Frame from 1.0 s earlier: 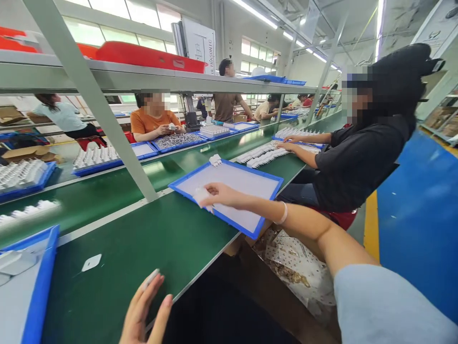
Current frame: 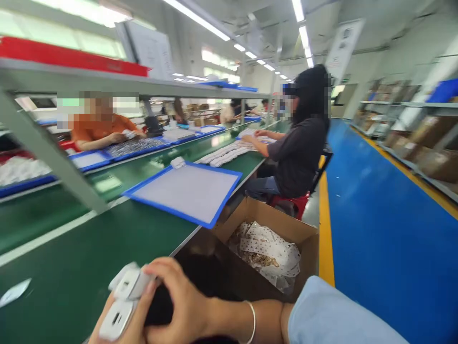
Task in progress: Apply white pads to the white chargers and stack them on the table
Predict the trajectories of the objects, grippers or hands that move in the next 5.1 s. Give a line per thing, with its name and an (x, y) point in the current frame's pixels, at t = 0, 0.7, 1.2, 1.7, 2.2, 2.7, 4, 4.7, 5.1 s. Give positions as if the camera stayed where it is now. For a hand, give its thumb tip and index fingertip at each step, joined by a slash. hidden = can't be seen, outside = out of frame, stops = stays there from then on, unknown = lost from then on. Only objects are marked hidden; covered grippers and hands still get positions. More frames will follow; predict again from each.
pair of white chargers: (124, 301) outside outside outside outside outside outside outside outside
white square pad: hidden hidden (121, 326) (135, 321) (154, 294) (131, 333) (136, 329) (137, 332) outside
left hand: (146, 290)/(124, 280) outside/(113, 323) outside/(134, 327) outside/(140, 334) (159, 333)/(141, 316) (133, 341)/(118, 327) (136, 337)/(125, 320) (145, 332)/(131, 317) outside/(140, 326)
right hand: (153, 343)/(152, 271) (145, 338)/(146, 316) (138, 326)/(143, 303) (146, 319)/(129, 317) (158, 292)/(156, 290) (138, 338)/(127, 318) (131, 338)/(143, 305) (131, 333)/(134, 314) (145, 309)/(144, 298)

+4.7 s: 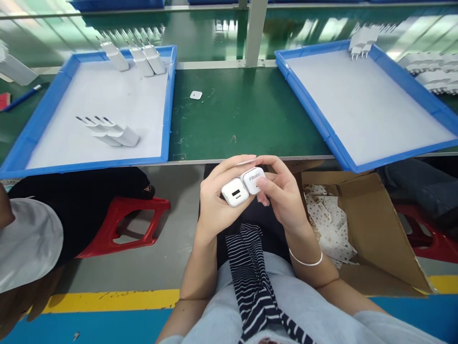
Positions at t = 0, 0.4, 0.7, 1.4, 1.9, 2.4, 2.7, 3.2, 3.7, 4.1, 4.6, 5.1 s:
pair of white chargers: (244, 186) (243, 190) (254, 198) (242, 184) (245, 183) (243, 184) (245, 185) (244, 186) (244, 186) (247, 185) (250, 186) (244, 183)
white square pad: (254, 180) (254, 187) (265, 198) (251, 181) (255, 179) (254, 173) (256, 173) (254, 173) (254, 173) (254, 177) stops
white square pad: hidden (253, 169) (264, 172) (273, 164) (265, 164) (255, 189) (245, 189) (245, 188) (244, 189) (245, 189) (246, 191) (237, 186)
left hand: (262, 187)/(262, 168) (268, 209)/(264, 181) (269, 215)/(271, 188) (262, 202)/(256, 176) (266, 200)/(261, 172) (259, 185)/(260, 165) (259, 185)/(261, 168) (255, 184)/(259, 169) (254, 183)/(259, 170) (254, 184)/(261, 170) (254, 185)/(264, 173) (262, 186)/(263, 169)
right hand: (254, 178)/(253, 165) (272, 173)/(267, 162) (265, 165)/(263, 168) (272, 167)/(269, 156) (263, 171)/(266, 152) (258, 192)/(258, 173) (250, 194)/(248, 176) (250, 193)/(245, 175) (248, 192)/(243, 175) (246, 192)/(260, 173) (244, 193)/(266, 175) (260, 182)/(271, 174)

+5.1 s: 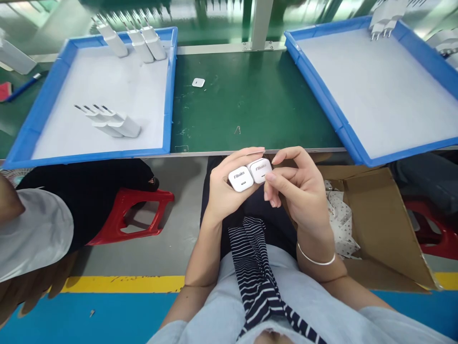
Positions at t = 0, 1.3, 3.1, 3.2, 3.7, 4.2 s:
pair of white chargers: (250, 175) (245, 169) (124, 92) (121, 92) (109, 95) (109, 95)
pair of white chargers: (387, 16) (387, 16) (365, 18) (363, 15) (301, 119) (229, 154)
white square pad: (260, 170) (254, 163) hidden hidden hidden hidden
left hand: (267, 178)/(268, 160) (249, 170)/(261, 154) (120, 78)/(120, 88) (149, 77)/(152, 70) (282, 177)/(270, 129) (250, 162)/(237, 139)
right hand: (265, 174)/(277, 166) (238, 176)/(260, 160) (368, 4)/(374, 14) (349, 30)/(368, 11) (279, 155)/(320, 101) (235, 175)/(249, 140)

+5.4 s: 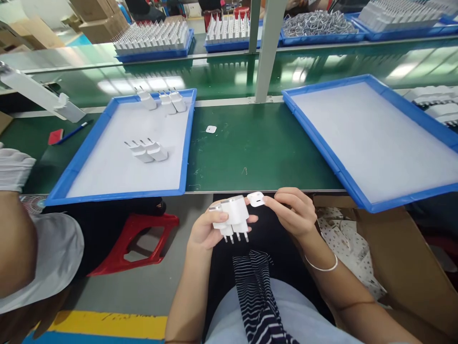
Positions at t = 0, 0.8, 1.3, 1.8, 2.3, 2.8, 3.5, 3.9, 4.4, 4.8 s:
pair of white chargers: (233, 216) (250, 217) (249, 214) (252, 218) (253, 218) (253, 219) (245, 210) (229, 205) (233, 221) (228, 214)
white square pad: (255, 199) (264, 197) (274, 212) (263, 213) (262, 212) (262, 213) (253, 206) (236, 200) (240, 216) (235, 210)
white square pad: (211, 129) (211, 129) (211, 129) (211, 129) (211, 129) (211, 129) (211, 129) (211, 129) (211, 134) (222, 137)
left hand: (231, 216)/(245, 202) (266, 232)/(267, 205) (257, 221)/(263, 197) (255, 222)/(263, 199) (257, 221)/(265, 200) (257, 221)/(266, 201) (255, 215)/(259, 195) (244, 212)/(239, 190) (243, 228)/(242, 207) (238, 221)/(237, 200)
right hand: (275, 200)/(263, 202) (267, 198)/(262, 197) (276, 214)/(272, 200) (266, 216)/(261, 202) (265, 215)/(260, 202) (263, 218)/(263, 196) (253, 207)/(260, 194) (253, 172)/(250, 164) (205, 137)/(208, 132) (226, 138)/(221, 133)

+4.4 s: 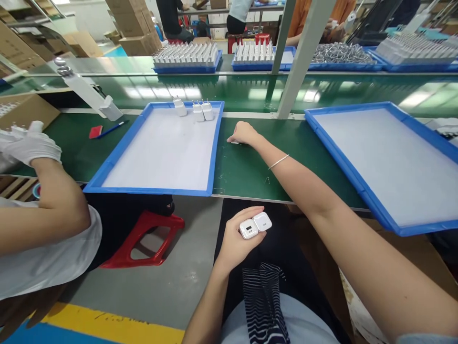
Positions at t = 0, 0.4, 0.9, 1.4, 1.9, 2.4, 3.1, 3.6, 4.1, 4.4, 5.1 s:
pair of white chargers: (255, 226) (251, 218) (267, 207) (277, 205) (281, 210) (283, 213) (285, 214) (284, 215) (279, 213) stops
white square pad: (263, 222) (259, 214) (274, 202) (283, 197) (288, 202) (289, 204) (290, 208) (289, 209) (286, 209) stops
white square pad: (235, 141) (249, 145) (287, 178) (298, 205) (284, 211) (285, 213) (285, 217) (285, 217) (274, 215) (274, 216) (276, 221)
left hand: (265, 234)/(266, 212) (261, 226)/(261, 205) (275, 212)/(277, 193) (287, 211)/(288, 192) (288, 217)/(291, 195) (289, 218)/(293, 197) (290, 218)/(294, 200) (286, 218)/(295, 201) (287, 217)/(291, 198) (289, 219)/(291, 199) (281, 217)/(289, 199)
right hand: (229, 143)/(233, 139) (252, 146)/(249, 141) (290, 178)/(283, 177) (298, 211)/(297, 199) (284, 218)/(281, 205) (285, 220)/(282, 208) (285, 222)/(292, 201) (282, 220)/(290, 202) (288, 212)/(289, 202) (282, 218)/(287, 203) (273, 215)/(280, 201)

